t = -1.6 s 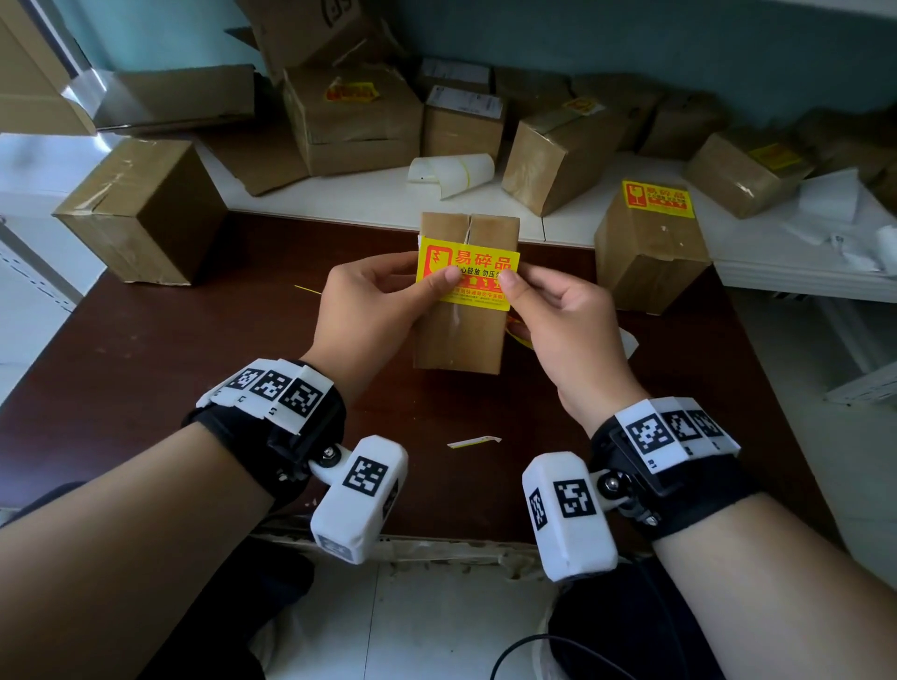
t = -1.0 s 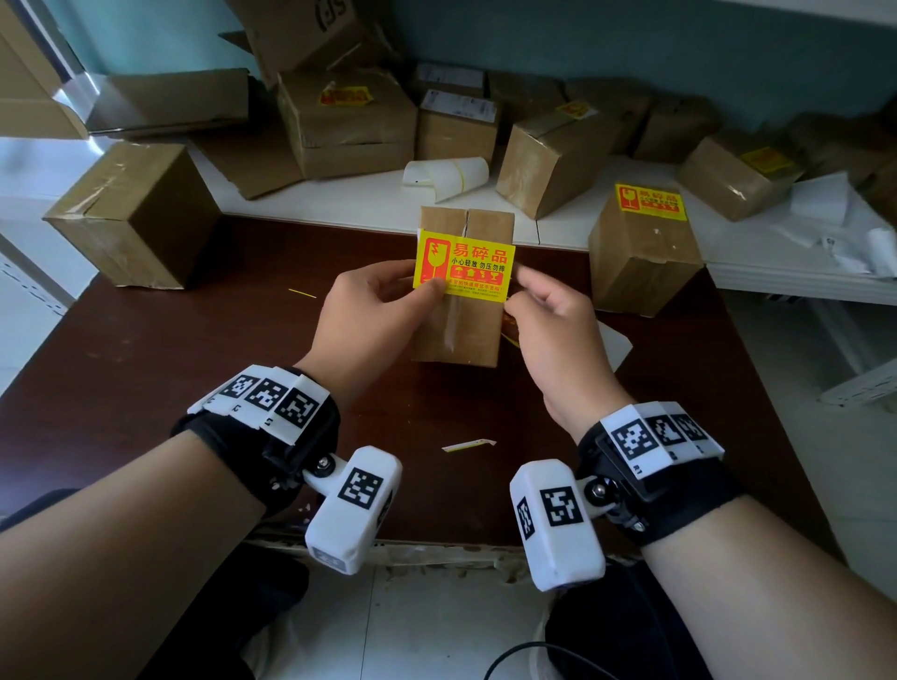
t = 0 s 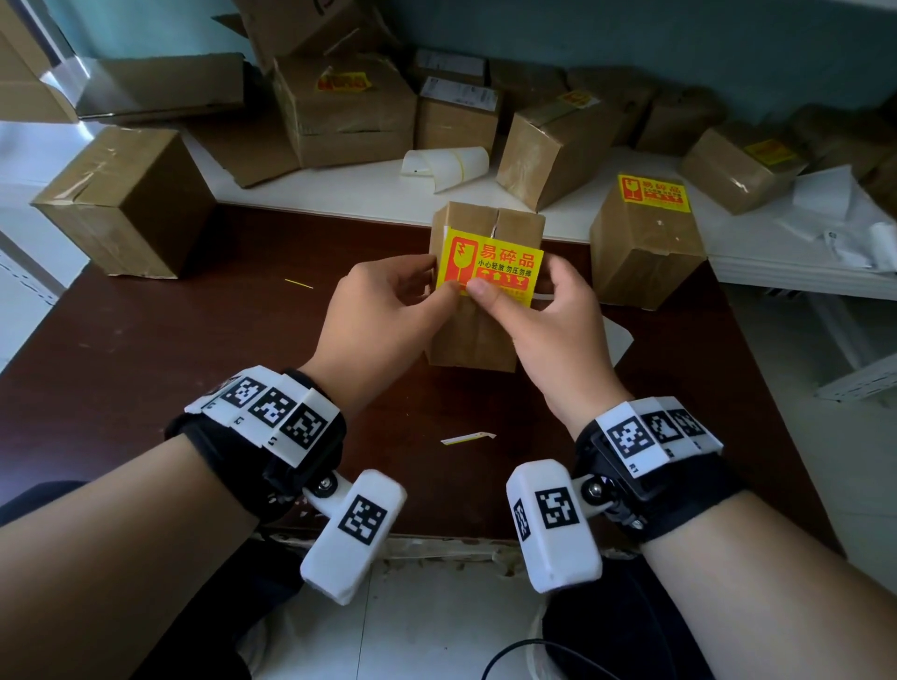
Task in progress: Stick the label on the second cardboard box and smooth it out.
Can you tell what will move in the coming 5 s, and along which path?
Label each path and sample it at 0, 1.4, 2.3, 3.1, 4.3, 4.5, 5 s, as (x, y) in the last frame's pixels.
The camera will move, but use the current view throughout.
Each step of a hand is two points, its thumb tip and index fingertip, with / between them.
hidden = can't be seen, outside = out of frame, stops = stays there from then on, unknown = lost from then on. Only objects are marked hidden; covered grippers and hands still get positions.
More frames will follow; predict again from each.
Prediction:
small taped cardboard box: (484, 286) (484, 288) (492, 283) (505, 289) stops
yellow fragile label: (489, 268) (488, 272) (502, 265) (516, 272) stops
left hand: (448, 275)/(464, 266) (442, 273)/(462, 251) (451, 274)/(454, 251) (465, 282)/(457, 261) (471, 292)/(458, 254) stops
right hand: (482, 271)/(498, 260) (512, 247)/(498, 263) (491, 258)/(495, 265) (527, 242)/(524, 267) (550, 239)/(533, 272) (543, 253)/(534, 272) (567, 255)/(533, 277)

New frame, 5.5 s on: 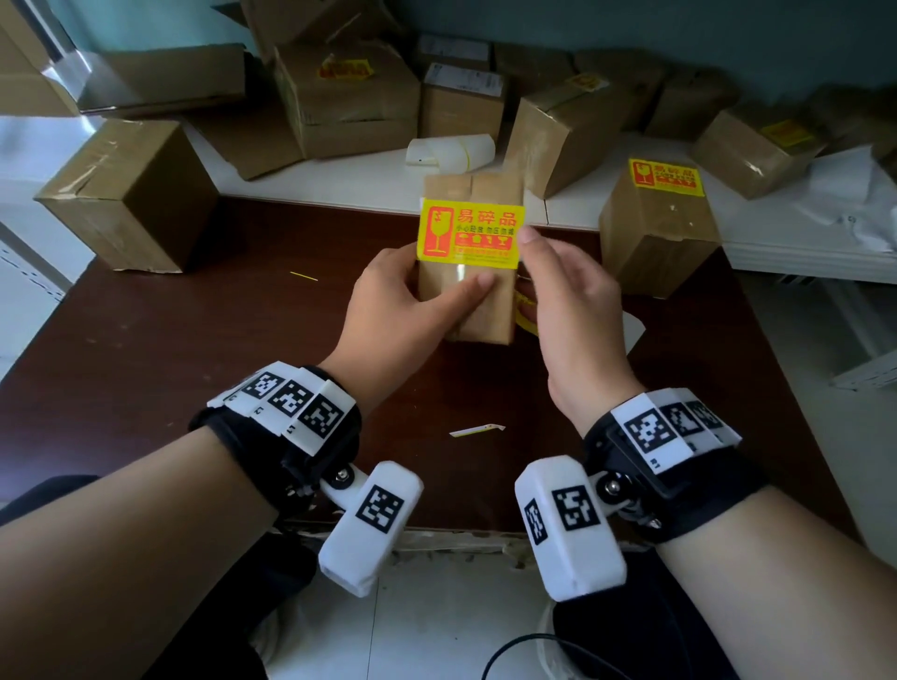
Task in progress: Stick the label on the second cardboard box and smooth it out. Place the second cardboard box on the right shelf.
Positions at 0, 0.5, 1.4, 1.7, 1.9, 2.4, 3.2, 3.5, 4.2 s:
small taped cardboard box: (469, 259) (480, 263) (456, 264) (458, 292) (458, 299) (449, 299) (504, 196) (548, 167) (561, 214)
yellow fragile label: (471, 233) (481, 236) (454, 237) (460, 252) (465, 252) (453, 251) (510, 140) (564, 115) (574, 170)
left hand: (488, 272)/(466, 263) (416, 241)/(426, 289) (414, 214)/(399, 267) (410, 230)/(406, 268) (416, 238)/(420, 264) (355, 214)/(375, 242) (425, 152)/(464, 182) (484, 115)/(527, 145) (504, 201)/(509, 238)
right hand: (526, 229)/(512, 241) (488, 260)/(501, 250) (519, 237)/(499, 277) (501, 252)/(495, 295) (501, 243)/(499, 293) (628, 234)/(609, 237) (568, 161)/(527, 175) (610, 155)/(569, 157) (562, 235)/(569, 226)

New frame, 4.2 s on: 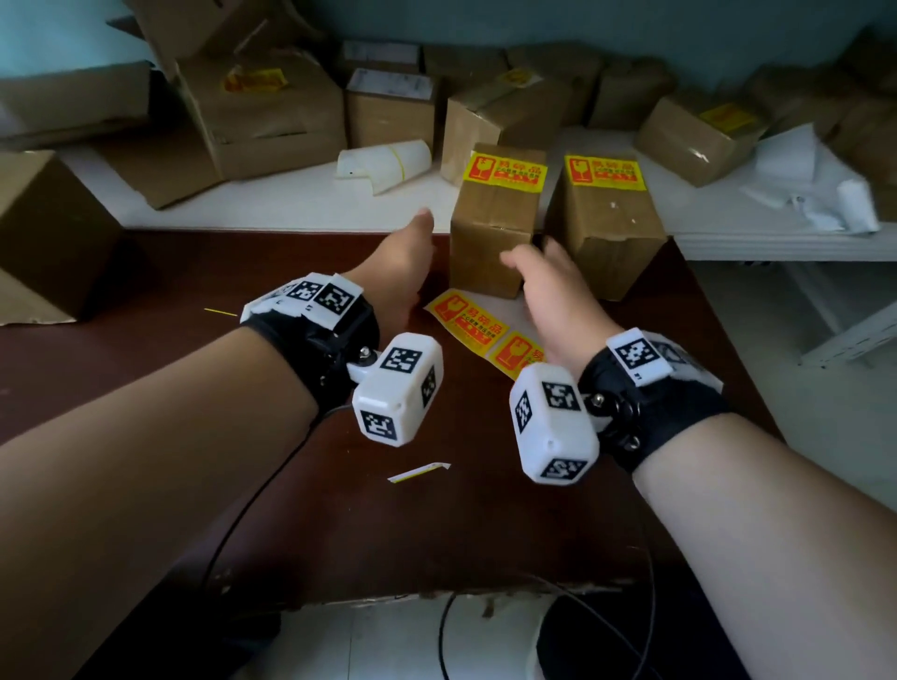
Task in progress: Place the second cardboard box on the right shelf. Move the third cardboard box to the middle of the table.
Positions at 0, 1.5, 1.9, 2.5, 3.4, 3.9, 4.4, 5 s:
small taped cardboard box: (48, 236) (48, 236) (48, 236) (48, 236) (111, 184) (408, 394) (377, 378) (275, 303)
white sticker sheet: (491, 328) (363, 380) (290, 385) stops
yellow fragile label: (467, 320) (343, 367) (332, 374) stops
left hand: (430, 212)/(446, 250) (292, 339)/(287, 365) (155, 287)/(177, 288) outside outside/(81, 216) (337, 424)/(385, 426) (354, 371)/(375, 405) (277, 285)/(283, 281)
right hand: (492, 245)/(505, 233) (419, 306)/(420, 288) (285, 334)/(281, 321) outside/(12, 244) (2, 171)/(110, 189) (455, 477)/(430, 386) (382, 390)/(365, 372) (296, 330)/(293, 295)

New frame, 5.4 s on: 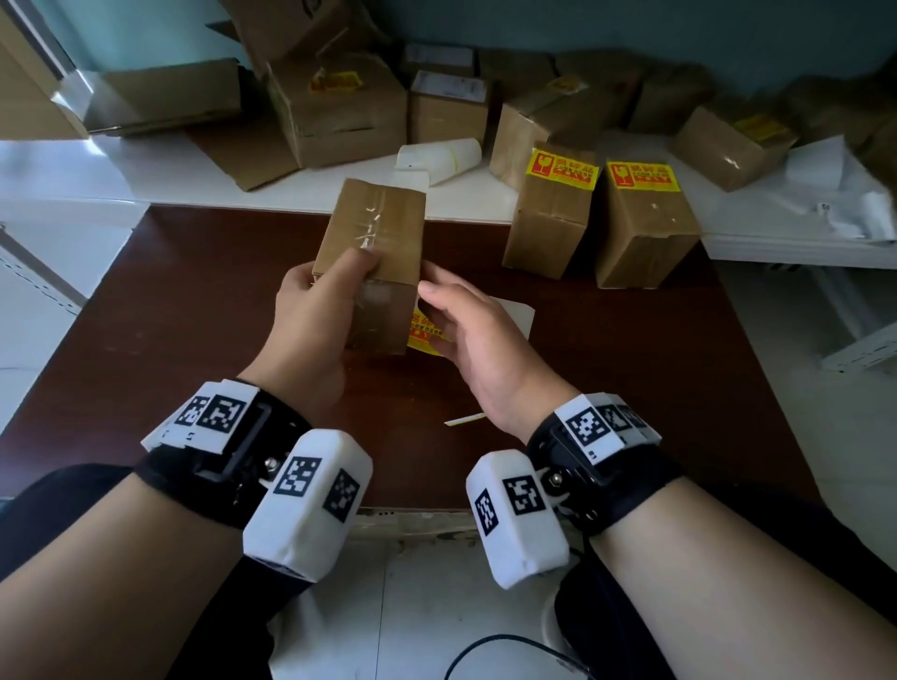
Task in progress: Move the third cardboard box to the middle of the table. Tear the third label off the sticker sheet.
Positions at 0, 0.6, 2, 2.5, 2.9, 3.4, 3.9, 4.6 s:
small taped cardboard box: (373, 262) (331, 283) stops
white sticker sheet: (502, 317) (457, 316) (505, 265) (502, 259) (526, 237) (535, 252) (527, 182) (541, 203)
yellow fragile label: (425, 331) (423, 325) (455, 305) (481, 302) (476, 295) (492, 291) (473, 230) (494, 249)
left hand: (370, 246)/(354, 261) (304, 276)/(321, 255) (435, 314)/(440, 327) (476, 320)/(466, 306) (457, 314)/(464, 307) (465, 312)/(460, 305) (451, 242)/(417, 204) (470, 279)/(484, 263)
right hand: (414, 286)/(394, 261) (472, 310)/(464, 316) (527, 290)/(522, 276) (564, 272)/(536, 263) (547, 285)/(557, 255) (529, 290)/(539, 292) (533, 221)/(539, 216) (514, 246)/(517, 241)

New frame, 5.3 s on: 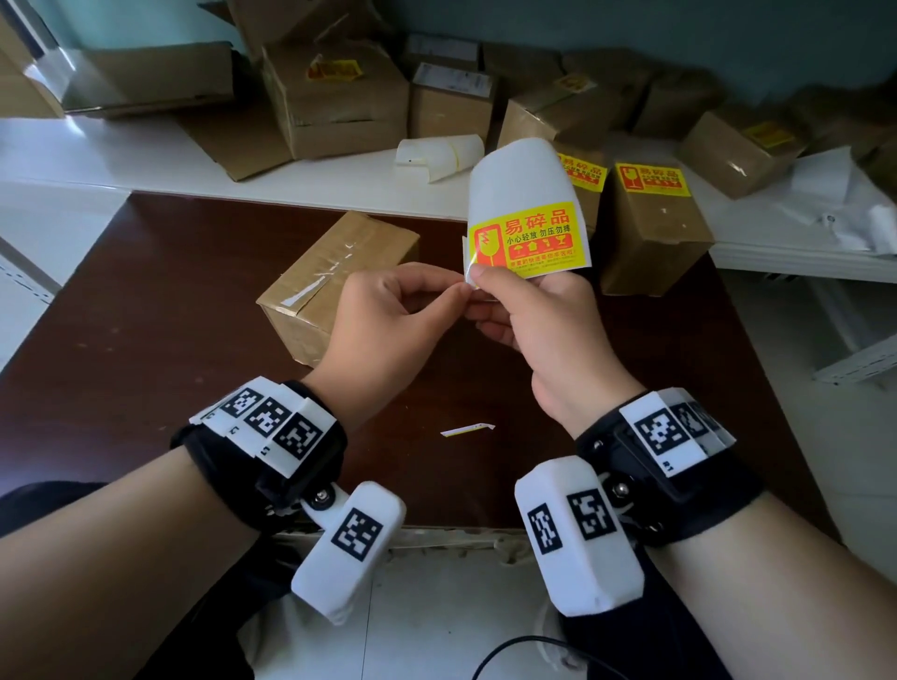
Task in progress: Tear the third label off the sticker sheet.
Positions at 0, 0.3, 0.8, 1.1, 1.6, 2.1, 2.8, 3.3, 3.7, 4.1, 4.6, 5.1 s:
white sticker sheet: (526, 210) (517, 220) (519, 224) (520, 229) (522, 235) (520, 238) (527, 243) (519, 251) (527, 277) (516, 304) (501, 338) (515, 363)
yellow fragile label: hidden hidden hidden hidden (466, 296) (463, 288) (464, 280) (462, 286) (465, 299) (441, 276) (446, 258) (481, 256)
left hand: (457, 288)/(469, 288) (452, 291)/(470, 292) (458, 285)/(466, 295) (459, 288)/(466, 301) (460, 286)/(468, 300) (450, 288)/(461, 300) (440, 292)/(453, 297) (442, 304)/(463, 306) (444, 305)/(461, 307) (417, 286)/(434, 285) (416, 272)/(428, 269) (459, 268)/(454, 268)
right hand: (478, 271)/(478, 266) (477, 273)/(472, 274) (485, 277)/(480, 278) (490, 280)/(483, 283) (497, 272)/(487, 272) (510, 267)/(498, 256) (526, 265)/(513, 259) (536, 270)/(526, 269) (542, 296)/(533, 292) (539, 322)/(528, 320) (526, 290)/(544, 298) (474, 261)/(486, 253)

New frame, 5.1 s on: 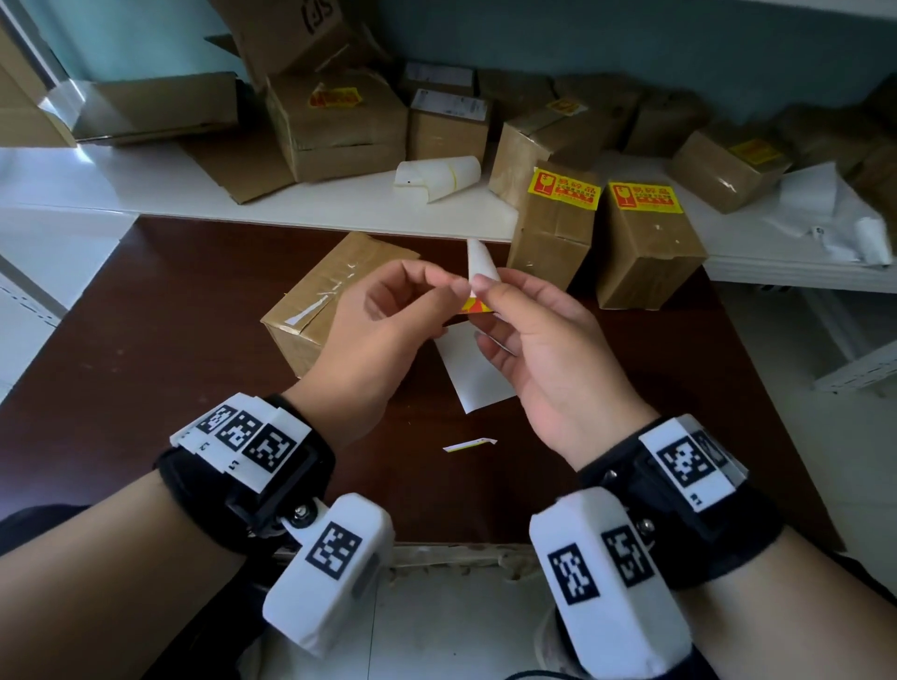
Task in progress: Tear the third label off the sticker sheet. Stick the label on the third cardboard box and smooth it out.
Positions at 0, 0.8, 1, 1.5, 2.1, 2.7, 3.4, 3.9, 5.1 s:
small taped cardboard box: (329, 297) (405, 320) (418, 325) (448, 346) (448, 358) stops
yellow fragile label: (481, 275) (471, 279) (487, 278) (538, 286) (479, 264) (463, 260) (457, 258) (457, 259) (422, 254)
left hand: (460, 287)/(456, 287) (387, 271)/(379, 301) (417, 317)/(400, 325) (422, 258)/(395, 272) (443, 301)/(429, 298) (415, 263)/(403, 272) (406, 258)/(403, 275) (409, 263)/(401, 281) (393, 268)/(396, 292)
right hand: (474, 280)/(486, 271) (512, 295)/(477, 283) (534, 289)/(494, 277) (556, 275)/(541, 276) (493, 280)/(487, 254) (487, 281)/(482, 258) (491, 269)/(496, 263) (493, 266)/(501, 266) (455, 293)/(469, 263)

